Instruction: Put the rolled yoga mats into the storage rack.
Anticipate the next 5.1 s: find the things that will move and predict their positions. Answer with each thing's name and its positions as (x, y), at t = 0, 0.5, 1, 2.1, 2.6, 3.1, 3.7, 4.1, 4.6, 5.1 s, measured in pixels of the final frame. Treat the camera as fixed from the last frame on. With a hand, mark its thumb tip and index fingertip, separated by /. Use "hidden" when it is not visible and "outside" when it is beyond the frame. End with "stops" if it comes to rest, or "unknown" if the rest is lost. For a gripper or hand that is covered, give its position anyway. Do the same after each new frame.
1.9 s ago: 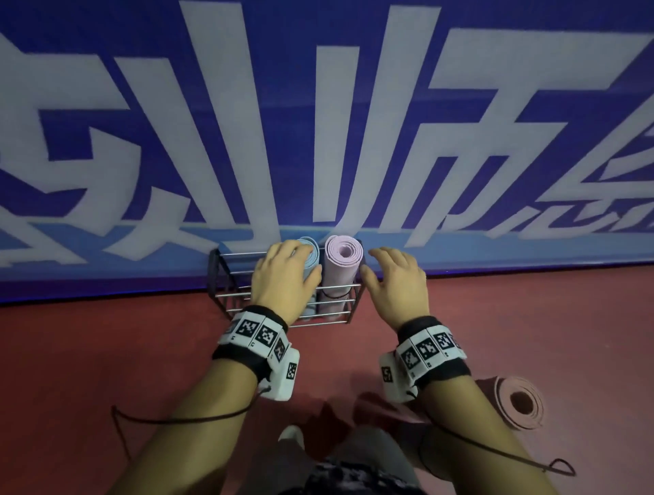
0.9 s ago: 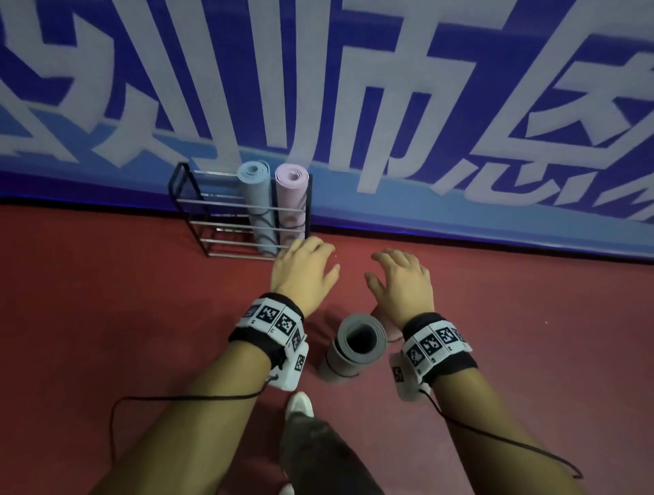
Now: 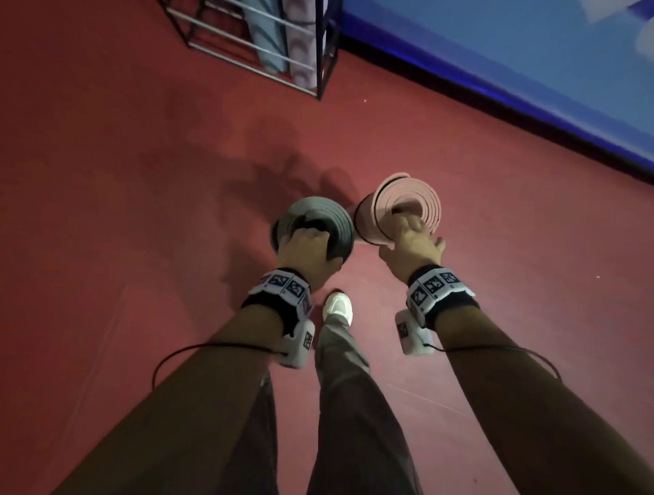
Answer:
gray rolled yoga mat: (313, 225) (307, 223) (273, 142) outside outside outside outside outside outside outside
salmon pink rolled yoga mat: (396, 211) (392, 200) (379, 85) outside outside outside outside outside outside outside
left hand: (339, 258)/(323, 244) (343, 240)/(333, 218) (287, 100)/(278, 51) unknown
right hand: (385, 249)/(393, 217) (376, 223)/(381, 208) (347, 107)/(368, 71) unknown

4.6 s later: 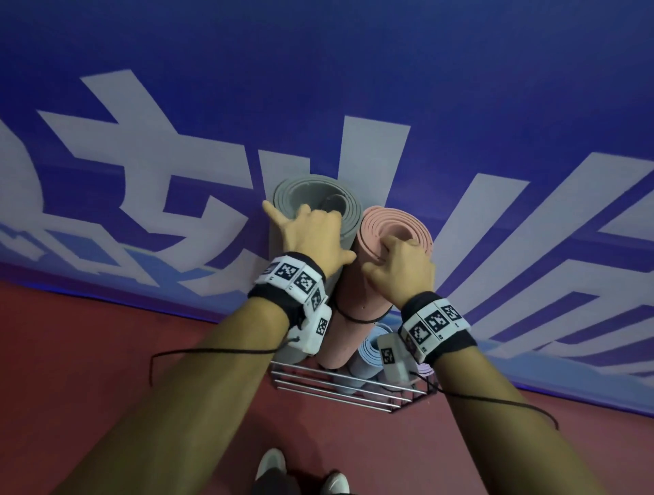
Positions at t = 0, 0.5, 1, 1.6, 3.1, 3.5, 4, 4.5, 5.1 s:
gray rolled yoga mat: (310, 255) (323, 269) (320, 257) (295, 257) (276, 257) (278, 266) (281, 274) (280, 294) (281, 285)
salmon pink rolled yoga mat: (370, 286) (380, 292) (376, 293) (353, 275) (339, 270) (339, 271) (338, 271) (329, 274) (336, 270)
left hand: (354, 250)/(333, 234) (353, 261)/(341, 237) (349, 258)/(322, 249) (320, 260)/(290, 254) (307, 256)/(273, 253) (307, 262)/(282, 260) (300, 275)/(289, 263) (288, 291)/(287, 282) (292, 280)/(291, 267)
right hand: (365, 265)/(380, 261) (380, 261)/(394, 256) (382, 257)/(397, 255) (363, 249)/(375, 246) (334, 271)/(351, 244) (333, 275)/(347, 258) (334, 274)/(348, 259) (326, 264)/(343, 251) (330, 269)/(348, 256)

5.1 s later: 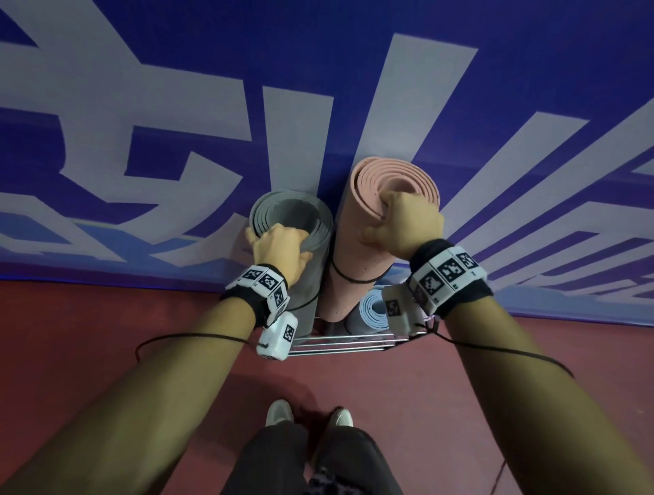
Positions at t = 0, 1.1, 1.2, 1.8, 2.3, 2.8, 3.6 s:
gray rolled yoga mat: (296, 255) (305, 256) (311, 252) (295, 253) (308, 254) (307, 249) (291, 278)
salmon pink rolled yoga mat: (370, 237) (367, 271) (371, 269) (355, 254) (364, 257) (366, 260) (347, 276)
left hand: (309, 249)/(304, 234) (321, 280)/(319, 261) (329, 276)/(325, 258) (318, 269)/(298, 268) (328, 271)/(312, 268) (340, 268)/(318, 262) (314, 308)/(299, 299)
right hand: (362, 236)/(384, 221) (355, 288)/(367, 272) (360, 287)/(372, 275) (346, 267)/(356, 256) (354, 267)/(365, 255) (353, 273)/(364, 263) (330, 298)/(339, 289)

